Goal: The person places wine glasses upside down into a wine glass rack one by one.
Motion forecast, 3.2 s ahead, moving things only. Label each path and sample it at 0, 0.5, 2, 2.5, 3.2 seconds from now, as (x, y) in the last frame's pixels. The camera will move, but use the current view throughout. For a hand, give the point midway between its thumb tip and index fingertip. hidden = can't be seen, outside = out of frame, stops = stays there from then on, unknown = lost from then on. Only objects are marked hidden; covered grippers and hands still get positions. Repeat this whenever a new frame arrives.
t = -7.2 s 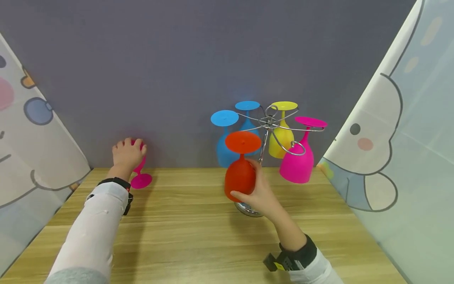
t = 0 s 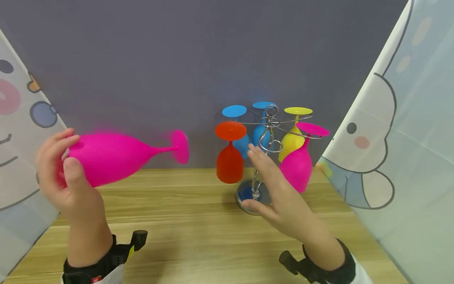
pink plastic wine glass: hidden (169, 185) (224, 198) (228, 198) (246, 186)

